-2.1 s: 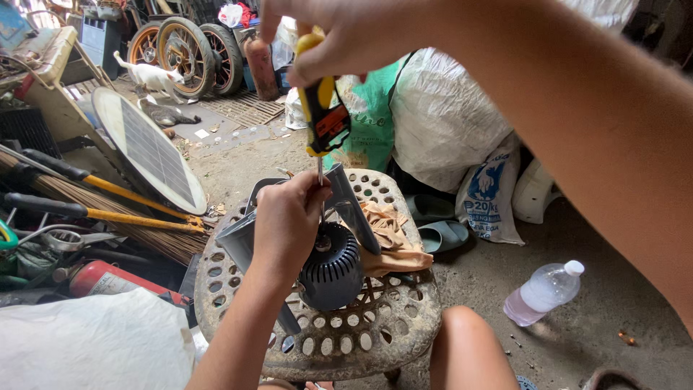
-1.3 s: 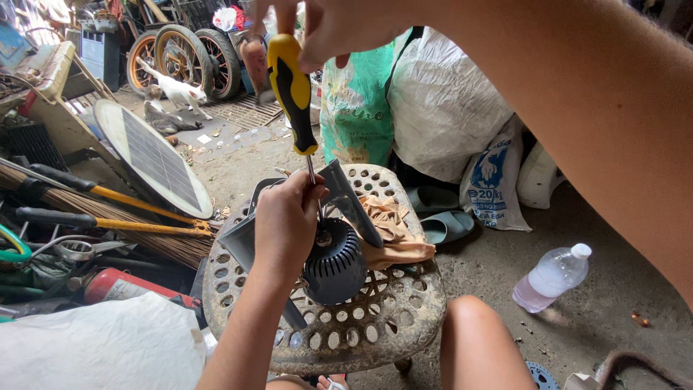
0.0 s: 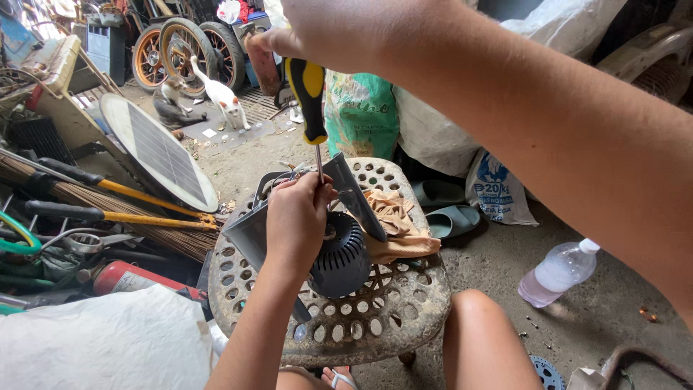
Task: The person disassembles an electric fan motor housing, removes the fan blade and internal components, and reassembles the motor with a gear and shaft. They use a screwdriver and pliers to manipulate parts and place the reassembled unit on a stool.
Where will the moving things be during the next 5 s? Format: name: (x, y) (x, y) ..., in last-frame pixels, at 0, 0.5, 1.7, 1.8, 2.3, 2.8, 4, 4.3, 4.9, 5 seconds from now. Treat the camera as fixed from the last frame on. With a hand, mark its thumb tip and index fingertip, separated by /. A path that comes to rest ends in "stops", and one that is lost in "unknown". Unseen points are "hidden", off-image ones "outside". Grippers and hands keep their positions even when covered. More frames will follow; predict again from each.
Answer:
yellow and black screwdriver: (314, 128) (309, 132) (328, 110) (322, 115) (315, 127) (326, 123) (301, 123) (348, 114) (439, 161) (416, 181)
gray fan base with motor: (324, 234) (324, 234) (327, 226) (324, 231) (324, 234) (308, 227) (306, 225) (310, 232) stops
left hand: (326, 181)/(328, 185) (319, 198)/(311, 170) (317, 217)/(300, 189) (318, 190)/(288, 156) (331, 164)/(326, 159) (364, 270)/(352, 239) (362, 264)/(355, 235) (361, 265)/(354, 235) (318, 300)/(262, 278) (324, 294)/(256, 275)
right hand: (267, 46)/(307, 30) (277, 103)/(266, 74) (303, 73)/(325, 59) (315, 69)/(334, 59) (266, 107)/(241, 40) (295, 87)/(296, 50) (226, 81)/(218, 66) (318, 40)/(367, 23) (475, 167)/(473, 176) (447, 187)/(452, 192)

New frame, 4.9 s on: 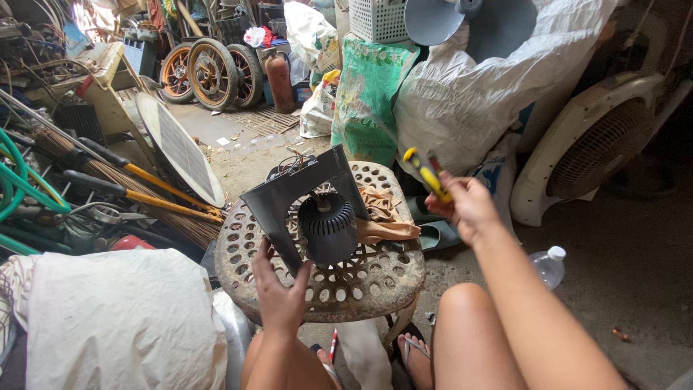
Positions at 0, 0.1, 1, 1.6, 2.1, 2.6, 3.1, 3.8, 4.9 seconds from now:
yellow and black screwdriver: (420, 167) (401, 184) (379, 200) stops
gray fan base with motor: (309, 211) (309, 211) (310, 211) (309, 206) (313, 210) (309, 210) (305, 208) (293, 193) (279, 227)
left hand: (307, 264)/(264, 240) (312, 259)/(260, 236) (325, 261)/(279, 243) (326, 261)/(303, 231) (307, 252)/(272, 233) (314, 263)/(283, 238) (318, 255)/(287, 238) (307, 236)/(273, 223) (288, 276)/(311, 271)
right hand: (447, 173)/(447, 182) (426, 190)/(430, 197) (324, 252)/(347, 193) (313, 255)/(340, 208) (373, 217)/(379, 190) (344, 268)/(353, 203) (332, 266)/(347, 195) (329, 243)/(331, 174) (334, 257)/(294, 193)

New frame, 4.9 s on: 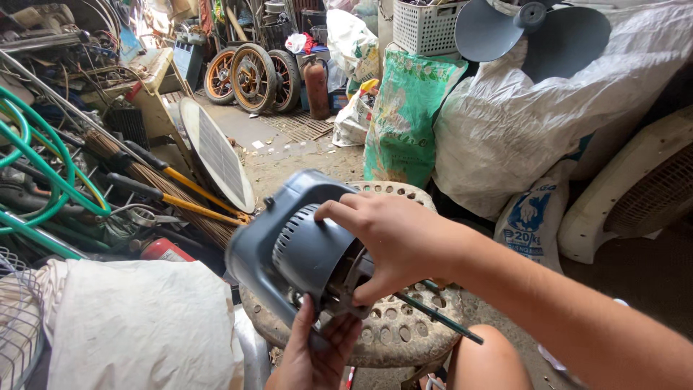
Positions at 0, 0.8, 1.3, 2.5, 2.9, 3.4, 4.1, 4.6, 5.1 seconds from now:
gray fan base with motor: (300, 249) (295, 257) (310, 260) (310, 251) (313, 248) (318, 258) (315, 255) (318, 277) (316, 275)
left hand: (306, 301)/(330, 296) (261, 284)/(328, 309) (317, 276)/(260, 233) (293, 275)/(273, 245) (294, 278)/(275, 240) (261, 252)/(270, 237) (311, 269)/(277, 228) (292, 280)/(281, 238) (307, 290)/(283, 220)
right hand: (361, 295)/(319, 217) (304, 258)/(288, 214) (294, 223)/(304, 213) (296, 255)/(296, 184) (294, 242)/(303, 175) (316, 220)/(310, 179) (317, 253)/(328, 186) (313, 279)/(326, 210) (322, 265)/(337, 204)

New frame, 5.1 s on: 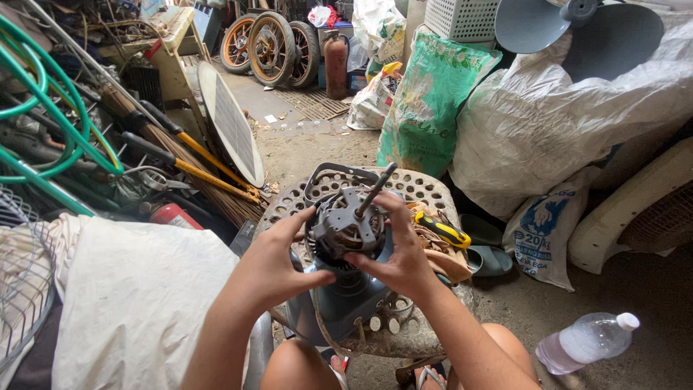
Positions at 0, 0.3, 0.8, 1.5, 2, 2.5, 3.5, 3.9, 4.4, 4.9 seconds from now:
gray fan base with motor: (342, 266) (345, 259) (358, 262) (362, 259) (357, 257) (358, 256) (359, 253) (347, 250) (361, 248) (351, 252)
gray rectangular metal bracket: (341, 183) (341, 183) (341, 183) (341, 183) (341, 183) (346, 189) (402, 113) (373, 169) (334, 212) (354, 230)
left hand: (332, 280)/(311, 206) (350, 252)/(332, 178) (356, 257)/(322, 202) (348, 253)/(321, 203) (340, 255)/(317, 203) (349, 266)/(317, 211) (356, 259)/(320, 204) (343, 251)/(308, 210) (339, 251)/(254, 189) (351, 258)/(284, 186)
right hand: (349, 256)/(371, 195) (352, 264)/(368, 198) (429, 237)/(432, 212) (456, 255)/(464, 241) (461, 256)/(465, 243) (369, 219)/(361, 199) (430, 121)/(425, 122) (384, 270)/(385, 242) (334, 300)/(334, 277) (343, 298)/(346, 278)

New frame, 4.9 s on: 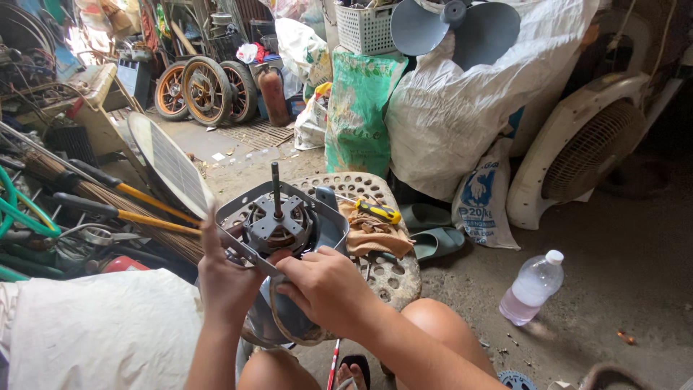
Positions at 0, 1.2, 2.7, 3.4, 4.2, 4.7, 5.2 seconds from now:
gray fan base with motor: (286, 249) (295, 258) (301, 254) (298, 258) (295, 256) (292, 253) (289, 255)
gray rectangular metal bracket: (281, 229) (290, 233) (301, 220) (320, 230) (305, 242) (300, 237) (296, 230)
left hand: (286, 255)/(212, 205) (266, 267)/(244, 218) (295, 212)/(271, 183) (299, 221)/(298, 209) (292, 243)/(288, 211) (289, 235)/(281, 208) (291, 235)/(278, 203)
right hand: (277, 287)/(277, 270) (328, 219)/(340, 222) (334, 208)/(343, 212) (316, 188)/(317, 183) (289, 195)/(285, 190) (282, 188)/(279, 179) (339, 203)/(343, 213)

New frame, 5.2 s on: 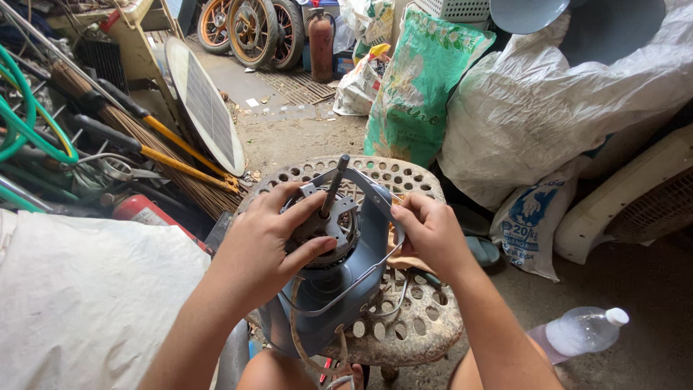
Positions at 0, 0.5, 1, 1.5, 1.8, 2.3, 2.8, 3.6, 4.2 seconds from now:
gray fan base with motor: (325, 266) (316, 274) (308, 279) (308, 280) (307, 283) (309, 283) (312, 279) (305, 279) (302, 280)
gray rectangular metal bracket: (342, 241) (345, 235) (350, 237) (351, 236) (353, 236) (361, 234) (375, 228) (379, 226) (348, 234)
left hand: (332, 243)/(322, 195) (332, 240)/(320, 195) (326, 219)/(330, 196) (326, 219)/(330, 195) (326, 220)/(329, 193) (327, 223)/(330, 195) (325, 219)/(330, 191) (314, 219)/(323, 196) (329, 231)/(327, 195)
right hand: (392, 208)/(393, 220) (380, 197)/(390, 215) (385, 202)/(386, 207) (385, 205)/(385, 201) (387, 208)/(379, 202) (388, 215)/(378, 197) (396, 212)/(392, 199) (392, 204)/(391, 192) (375, 192)/(372, 188)

